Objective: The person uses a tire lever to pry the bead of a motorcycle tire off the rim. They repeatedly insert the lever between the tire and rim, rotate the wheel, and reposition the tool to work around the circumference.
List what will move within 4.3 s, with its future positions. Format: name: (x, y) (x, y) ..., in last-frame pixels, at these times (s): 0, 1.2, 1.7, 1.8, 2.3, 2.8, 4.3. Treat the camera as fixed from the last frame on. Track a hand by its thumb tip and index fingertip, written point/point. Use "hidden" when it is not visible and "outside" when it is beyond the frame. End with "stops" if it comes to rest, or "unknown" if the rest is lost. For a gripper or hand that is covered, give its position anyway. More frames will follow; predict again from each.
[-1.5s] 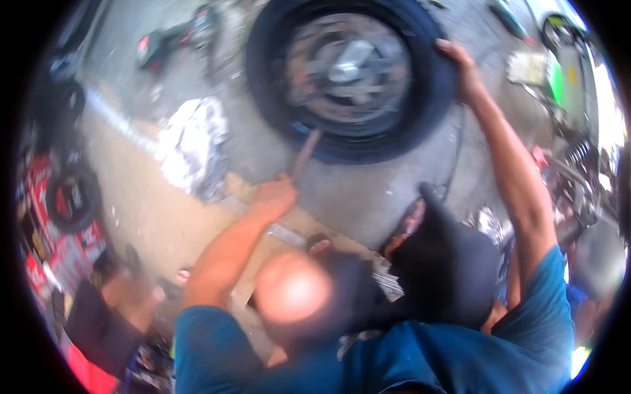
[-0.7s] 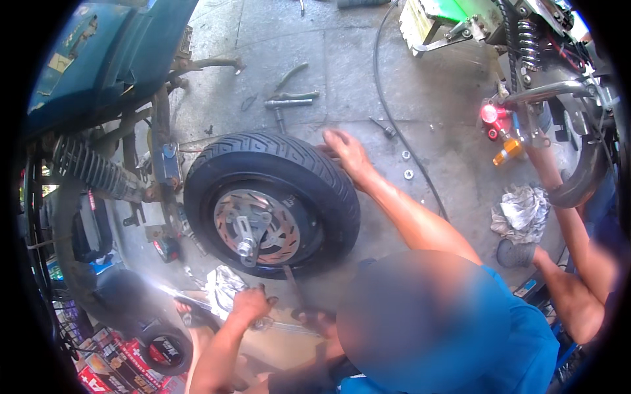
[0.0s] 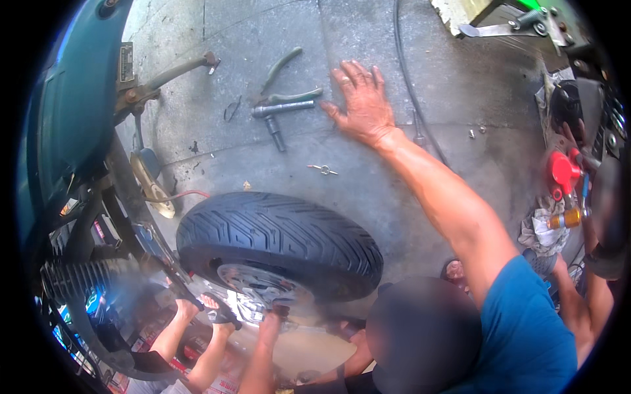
crumpled white rag: (242, 307) (242, 307) (242, 307) (242, 307) (242, 307) (260, 308) (271, 305)
left hand: (278, 302)/(284, 304) (284, 316)/(284, 313) (281, 321)/(280, 317) (287, 304)/(283, 296) (269, 305)/(242, 301) (253, 310)/(249, 303) (251, 297)/(244, 287)
right hand: (329, 102)/(341, 66) (334, 107)/(348, 64) (335, 107)/(344, 68) (345, 96)/(356, 58) (360, 68)/(367, 32) (269, 294)/(215, 253) (506, 233)/(519, 217)

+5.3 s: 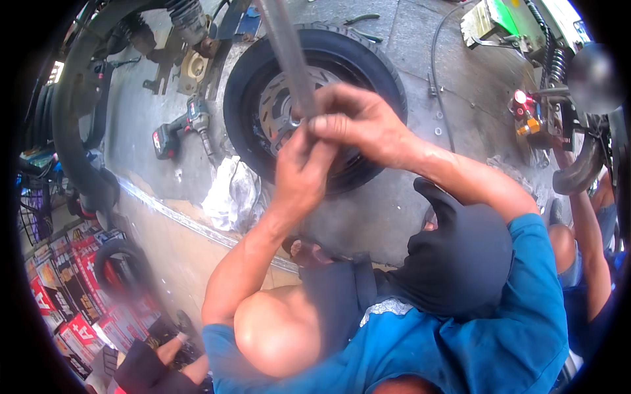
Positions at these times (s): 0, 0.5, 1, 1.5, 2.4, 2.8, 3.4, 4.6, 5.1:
motorcycle wheel with black tire and brake disc: (314, 98) (317, 110) (315, 107) (318, 107) (311, 107) (312, 105) (299, 112) (319, 112) (318, 110)
shiny steel tire lever: (293, 69) (330, 169) (338, 158) (350, 164) (301, 171) (338, 128) (316, 115) (393, 69) (374, 13)
left hand: (333, 131)/(336, 116) (298, 196)/(294, 195) (310, 183)/(306, 183) (336, 200)/(330, 196) (289, 229)/(284, 228) (345, 154)/(352, 165) (311, 212)/(308, 164) (397, 55)/(389, 63) outside
right hand: (318, 129)/(308, 111) (395, 103)/(389, 78) (394, 101)/(385, 76) (395, 98)/(383, 75) (377, 91)/(367, 71) (380, 93)/(371, 72) (358, 98)/(356, 75) (371, 92)/(366, 73) (378, 82)/(382, 51)

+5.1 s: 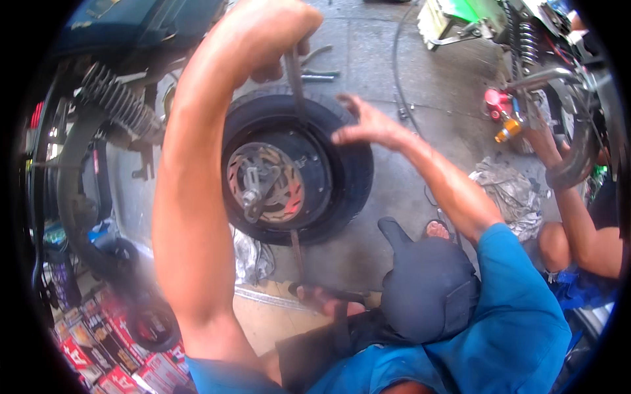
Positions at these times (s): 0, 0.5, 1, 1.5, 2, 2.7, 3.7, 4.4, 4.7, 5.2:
shiny steel tire lever: (295, 79) (233, 114) (217, 197) (247, 193) (245, 185) (244, 187) (246, 186) (235, 179) (258, 180) (250, 187)
left hand: (310, 18)/(308, 33) (159, 115)/(170, 126) (191, 253)/(204, 227) (247, 242)/(236, 221) (237, 233)/(231, 220) (237, 246)/(232, 234) (243, 238)/(236, 229) (203, 227)/(210, 213) (240, 214)/(237, 200) (238, 232)/(240, 212)
right hand: (336, 129)/(337, 88) (337, 120)/(328, 95) (330, 123)/(322, 94) (328, 123)/(328, 91) (332, 118)/(332, 86) (330, 122)/(325, 93) (333, 126)/(322, 99) (337, 128)/(332, 97) (342, 125)/(334, 94) (294, 104)/(296, 71)

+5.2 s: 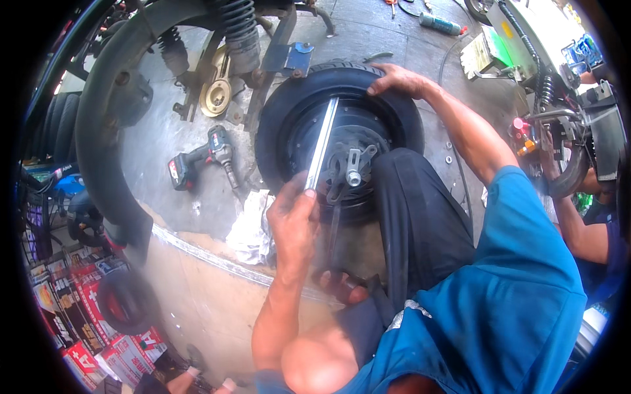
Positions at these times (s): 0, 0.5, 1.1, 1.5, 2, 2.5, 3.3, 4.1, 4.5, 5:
motorcycle wheel with black tire and brake disc: (339, 143) (341, 144) (340, 150) (344, 154) (352, 149) (355, 150) (349, 155) (341, 148) (348, 145) (348, 147)
steel tire lever: (333, 234) (333, 234) (333, 231) (316, 222) (332, 188) (343, 182) (348, 209) (329, 224) (334, 219) (332, 225)
shiny steel tire lever: (320, 150) (312, 167) (306, 236) (306, 236) (306, 236) (306, 236) (306, 236) (306, 236) (306, 236) (299, 236)
left hand: (312, 187)/(310, 170) (295, 238)/(287, 219) (328, 254)/(314, 242) (274, 234)/(283, 215) (285, 186)/(293, 186) (290, 186)/(294, 190) (306, 254)/(298, 248) (316, 255)/(309, 250) (323, 258)/(305, 246) (293, 264)/(289, 258)
right hand: (373, 89)/(367, 65) (376, 83)/(369, 69) (363, 83)/(367, 84) (367, 92)/(364, 82) (379, 87)/(366, 92) (376, 90)/(366, 88) (379, 92)/(366, 83) (373, 82)/(367, 84) (376, 91)/(358, 78) (376, 92)/(360, 77)

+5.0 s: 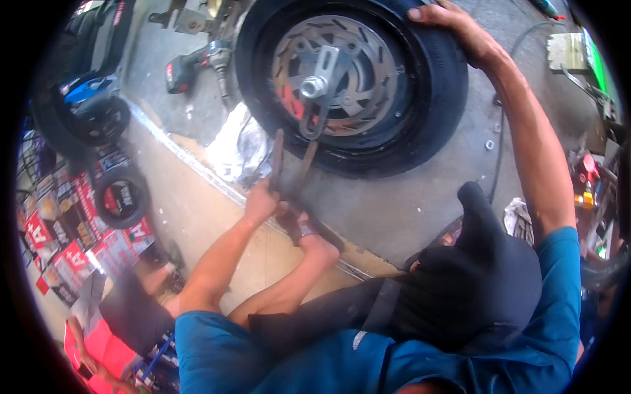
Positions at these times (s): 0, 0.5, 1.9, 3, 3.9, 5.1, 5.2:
motorcycle wheel with black tire and brake disc: (351, 76) (346, 70) (352, 65) (339, 72) (344, 69) (350, 65) (349, 65)
shiny steel tire lever: (275, 165) (253, 163) (366, 115) hidden (334, 111) (463, 66) (460, 64)
left hand: (269, 191)/(269, 181) (237, 181)/(237, 167) (311, 157)/(313, 134) unknown
right hand: (409, 11)/outside (414, 4)/(418, 9) (431, 49)/(428, 20) (410, 38)/(409, 5) (430, 39)/(423, 20) (427, 44)/(413, 19) (425, 42)/(412, 18)

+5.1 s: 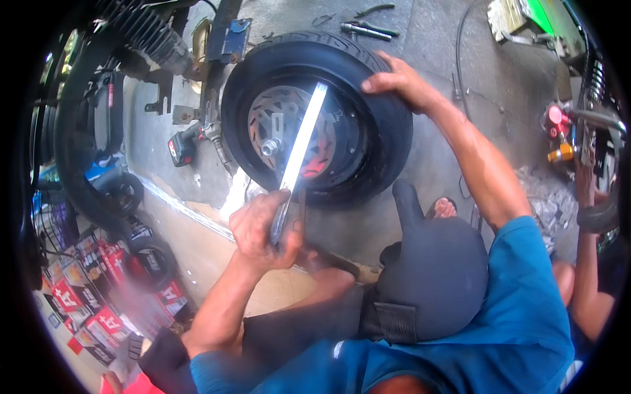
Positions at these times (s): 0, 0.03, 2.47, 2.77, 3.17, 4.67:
shiny steel tire lever: (299, 153) (298, 150) (254, 45) (243, 65) (258, 102) (277, 50)
left hand: (295, 215)/(285, 185) (293, 213)/(286, 188) outside (192, 44)/(188, 37) (225, 129)/(207, 128) (246, 11)/(247, 11)
right hand: (368, 81)/(358, 58) (365, 81)/(356, 58) (344, 62)/(343, 52) (348, 64)/(345, 49) (345, 65)/(342, 50) (350, 64)/(348, 28)

